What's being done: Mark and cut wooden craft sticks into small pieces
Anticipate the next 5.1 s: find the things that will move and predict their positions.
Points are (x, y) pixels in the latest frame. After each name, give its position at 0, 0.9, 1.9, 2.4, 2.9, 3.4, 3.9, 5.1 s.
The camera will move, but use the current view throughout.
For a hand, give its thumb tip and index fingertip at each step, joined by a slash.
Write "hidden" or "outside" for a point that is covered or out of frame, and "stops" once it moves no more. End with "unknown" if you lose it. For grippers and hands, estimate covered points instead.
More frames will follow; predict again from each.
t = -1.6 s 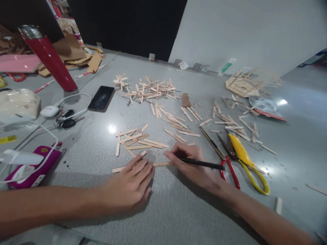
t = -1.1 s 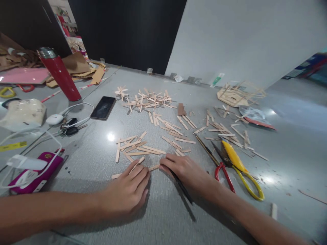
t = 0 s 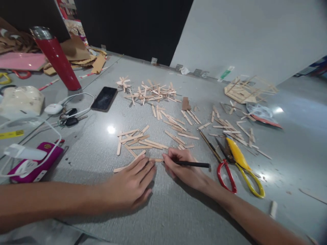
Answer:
black pen: (189, 163) (189, 163) (188, 163) (209, 149) (186, 162) (188, 163) (189, 165) (191, 163)
right hand: (160, 154)/(171, 167) (161, 155)/(171, 167) (161, 156)/(173, 167) (175, 137)/(185, 153) (162, 155)/(171, 166) (161, 156)/(172, 167) (163, 157)/(175, 168) (162, 156)/(172, 169)

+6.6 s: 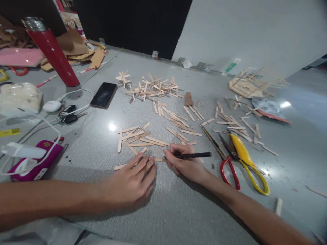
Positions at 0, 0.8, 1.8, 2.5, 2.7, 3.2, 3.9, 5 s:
black pen: (190, 156) (190, 158) (188, 158) (190, 160) (189, 159) (188, 159) (188, 159) (196, 152)
right hand: (161, 151)/(173, 163) (164, 153)/(175, 164) (160, 152)/(172, 164) (162, 151)/(172, 165) (161, 150)/(170, 165) (162, 151)/(171, 165) (160, 152)/(171, 165) (164, 144)/(174, 157)

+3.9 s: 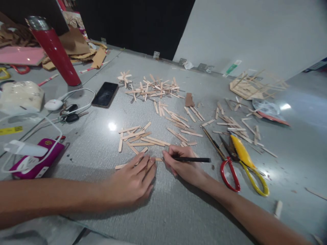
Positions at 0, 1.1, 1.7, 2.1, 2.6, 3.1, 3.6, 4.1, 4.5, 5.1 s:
black pen: (189, 159) (196, 152) (193, 156) (184, 146) (173, 141) stops
yellow and black pencil: (215, 143) (215, 143) (215, 143) (215, 143) (215, 143) (214, 142) (213, 140) (242, 138) (208, 169) (195, 171)
wooden craft stick: (158, 159) (161, 159) (156, 157) (159, 155) (164, 159) (161, 159) (160, 160) (160, 162) (160, 163) (162, 166)
left hand: (155, 184)/(156, 166) (154, 184)/(156, 166) (149, 185)/(160, 177) (148, 182)/(157, 175) (152, 186)/(163, 172) (153, 188)/(159, 174) (153, 191)/(160, 174) (154, 190)/(165, 171) stops
right hand: (161, 152)/(171, 165) (165, 144)/(175, 157) (164, 146)/(165, 149) (186, 138)/(175, 131) (215, 126)/(203, 121) (206, 125)/(206, 131) (203, 123)/(200, 122) (198, 124)/(199, 136) (171, 150)/(173, 160) (166, 154)/(170, 168)

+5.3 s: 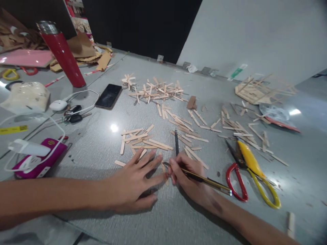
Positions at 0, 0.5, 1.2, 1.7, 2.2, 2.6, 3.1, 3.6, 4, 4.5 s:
yellow and black pencil: (199, 178) (204, 161) (201, 150) (204, 152) (198, 178) (195, 177) (193, 176) (190, 180) (189, 184) (190, 184)
left hand: (155, 197)/(168, 175) (155, 195)/(168, 175) (153, 193)/(167, 174) (151, 192)/(167, 174) (154, 194)/(168, 172) (156, 195)/(169, 173) (156, 196)/(168, 173) (156, 195)/(168, 173) (157, 196)/(168, 171) (155, 193)/(167, 170)
right hand: (169, 159)/(173, 173) (178, 149)/(174, 150) (195, 143)/(184, 158) (182, 147)/(181, 157) (171, 157)/(173, 169) (168, 157)/(175, 173) (167, 157)/(173, 172) (166, 161)/(174, 175) (166, 161)/(172, 178) (166, 163)/(170, 179)

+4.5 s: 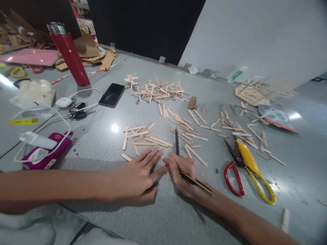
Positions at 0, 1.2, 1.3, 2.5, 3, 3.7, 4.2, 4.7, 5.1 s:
yellow and black pencil: (189, 178) (188, 176) (188, 177) (201, 154) (202, 137) stops
yellow utility knife: (247, 157) (247, 157) (247, 157) (247, 157) (244, 152) (259, 126) (214, 169) (201, 178) (201, 177)
right hand: (167, 158)/(170, 174) (167, 156)/(172, 170) (167, 157)/(172, 171) (190, 137)/(187, 138) (229, 140)/(231, 136) (230, 123)/(224, 120) (174, 153)/(174, 152) (167, 158)/(172, 162) (168, 157)/(171, 163)

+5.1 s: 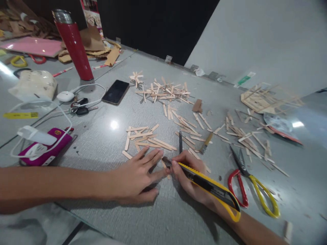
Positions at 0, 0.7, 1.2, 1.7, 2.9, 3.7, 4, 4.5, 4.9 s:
yellow utility knife: (207, 186) (207, 184) (205, 183) (204, 186) (205, 185) (202, 193) (207, 188) (204, 185) (205, 182)
right hand: (172, 161)/(175, 167) (172, 160)/(174, 168) (173, 159)/(170, 166) (171, 157)/(168, 166) (170, 158)/(171, 168) (167, 163)/(169, 173) (171, 159)/(170, 169) stops

